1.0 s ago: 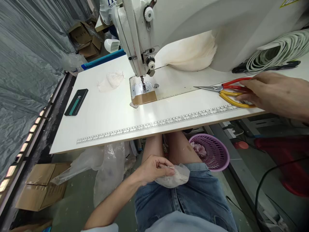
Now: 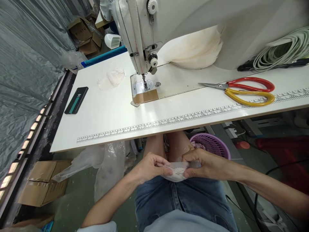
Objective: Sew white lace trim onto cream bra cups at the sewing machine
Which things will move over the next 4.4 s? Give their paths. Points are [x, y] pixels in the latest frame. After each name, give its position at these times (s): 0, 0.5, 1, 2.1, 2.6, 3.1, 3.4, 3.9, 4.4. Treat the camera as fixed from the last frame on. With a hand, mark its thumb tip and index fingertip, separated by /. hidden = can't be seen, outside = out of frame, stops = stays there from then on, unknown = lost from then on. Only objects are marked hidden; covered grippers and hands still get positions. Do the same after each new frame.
cream bra cup with white lace: [177, 171] [178, 172] [174, 170] [175, 171] [174, 175] [172, 177] [173, 180] [171, 180] [176, 178]
left hand: [177, 173]/[175, 171] [180, 177]/[178, 175] [172, 173]/[168, 172] [172, 173]/[170, 172] [172, 184]/[171, 178] [172, 178]/[170, 176] [170, 181]/[171, 178] [168, 178]/[169, 176] [166, 184]/[170, 178]
right hand: [184, 174]/[188, 176] [182, 174]/[189, 176] [183, 168]/[187, 171] [180, 169]/[178, 168] [180, 173]/[177, 174] [177, 175]/[178, 177] [182, 181]/[176, 180] [179, 177]/[177, 177] [184, 175]/[183, 178]

